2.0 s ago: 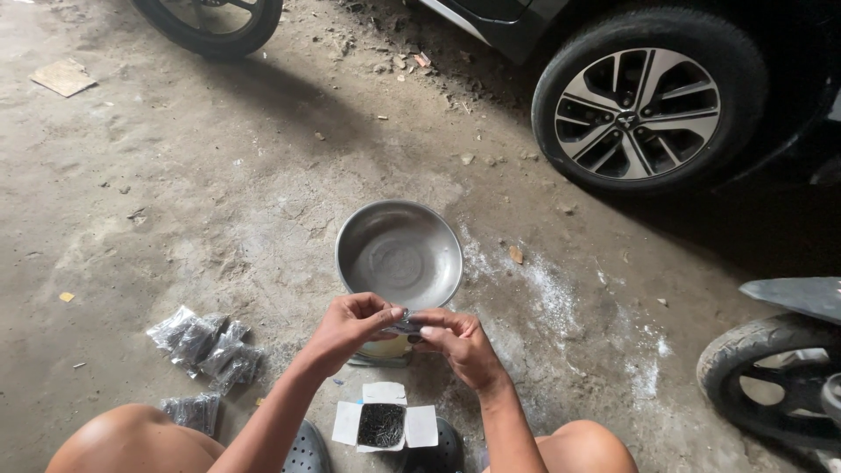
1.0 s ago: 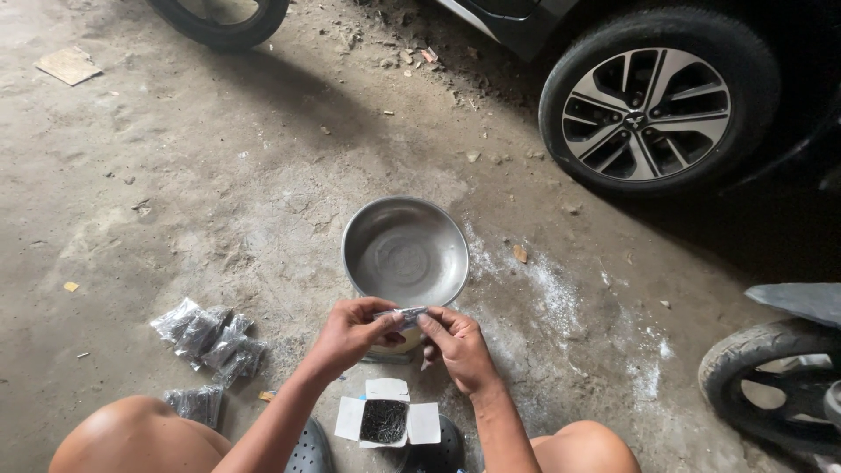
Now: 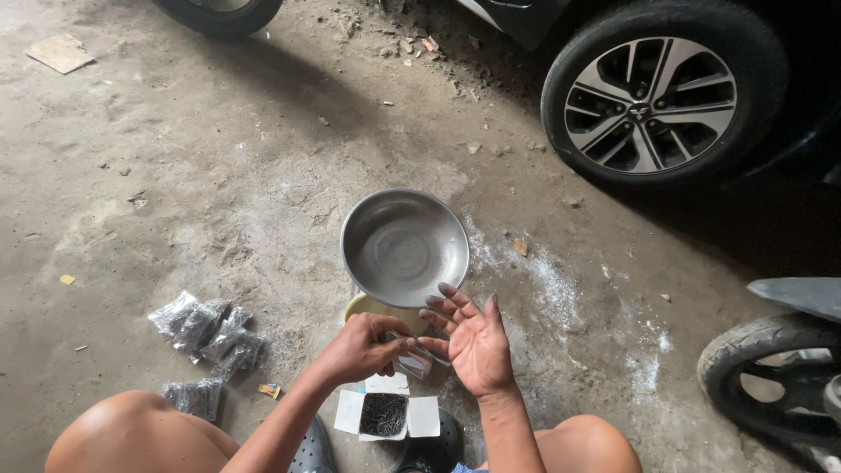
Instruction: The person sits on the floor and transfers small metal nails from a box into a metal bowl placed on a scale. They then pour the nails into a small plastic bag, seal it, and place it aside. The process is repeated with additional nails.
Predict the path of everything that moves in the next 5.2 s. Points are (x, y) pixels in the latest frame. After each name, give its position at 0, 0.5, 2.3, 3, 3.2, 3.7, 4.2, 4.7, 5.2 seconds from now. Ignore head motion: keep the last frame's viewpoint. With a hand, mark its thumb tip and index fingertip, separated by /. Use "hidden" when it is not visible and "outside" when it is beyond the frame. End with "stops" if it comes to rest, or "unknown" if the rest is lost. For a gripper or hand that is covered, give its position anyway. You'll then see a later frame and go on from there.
small clear plastic bag of nails: (413, 361) (404, 358) (184, 401) (192, 392) stops
left hand: (414, 344)/(415, 348) (404, 337)/(408, 343) (159, 402)/(155, 395) (168, 400)/(160, 394) (129, 317)/(127, 307) (357, 388)/(357, 376) (363, 417)/(364, 403) stops
right hand: (494, 297)/(441, 286) (411, 347)/(409, 344) unknown

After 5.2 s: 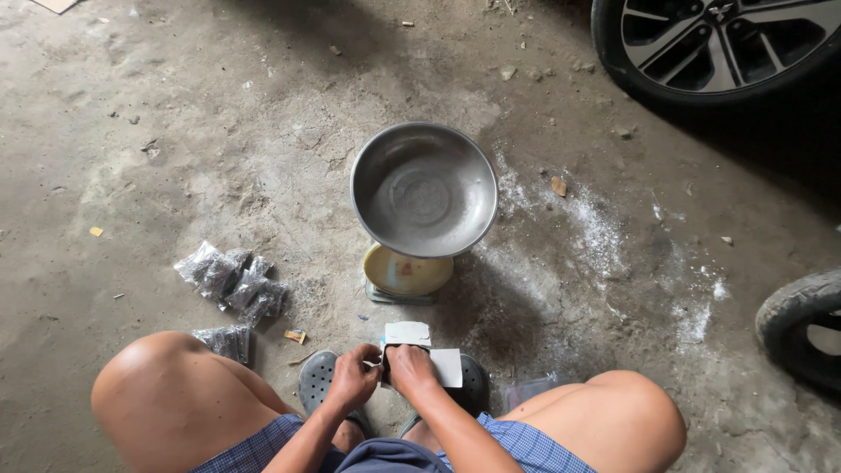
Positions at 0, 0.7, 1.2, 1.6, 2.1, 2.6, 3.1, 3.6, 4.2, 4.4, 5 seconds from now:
handful of small metal nails: hidden hidden hidden hidden hidden (401, 349) (404, 355) (396, 355) (390, 350) (372, 326) (413, 196)
left hand: (377, 368)/(381, 353) (376, 368)/(381, 355) (377, 367)/(381, 354) (377, 367)/(381, 354) (385, 361)/(382, 345) (377, 346)/(381, 336) (364, 331)/(369, 324) (397, 328)/(400, 339) (389, 325)/(392, 339) (377, 282)/(373, 314) (413, 189)/(415, 191)
right hand: (396, 363)/(394, 359) (402, 361)/(398, 363) (403, 364)/(400, 365) (404, 364)/(401, 367) (407, 363)/(408, 365) (404, 361)/(409, 357) (400, 363)/(401, 352) (395, 367)/(393, 358) (401, 357)/(393, 340) (418, 353)/(420, 338) (409, 371)/(410, 360)

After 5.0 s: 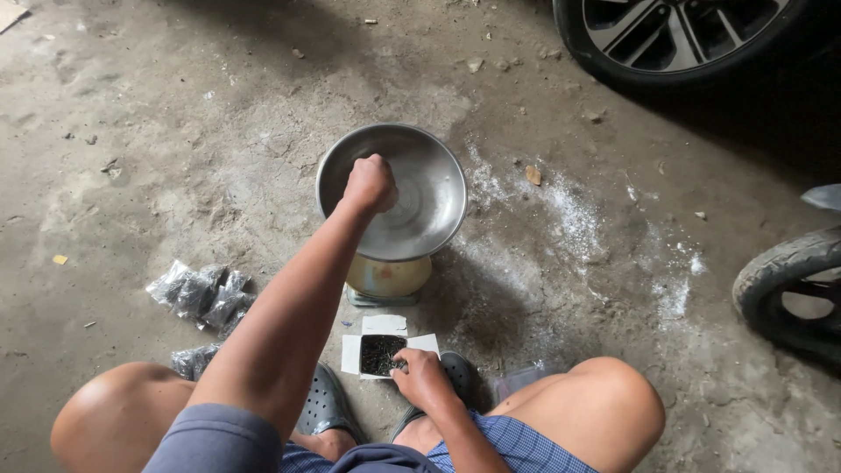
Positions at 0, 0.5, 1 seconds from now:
handful of small metal nails: (384, 194) (404, 212) (398, 207)
left hand: (382, 188)/(384, 190) (385, 176)/(394, 181) (362, 328)/(367, 322)
right hand: (393, 371)/(394, 360) (393, 365)/(391, 353) (389, 350)/(390, 351)

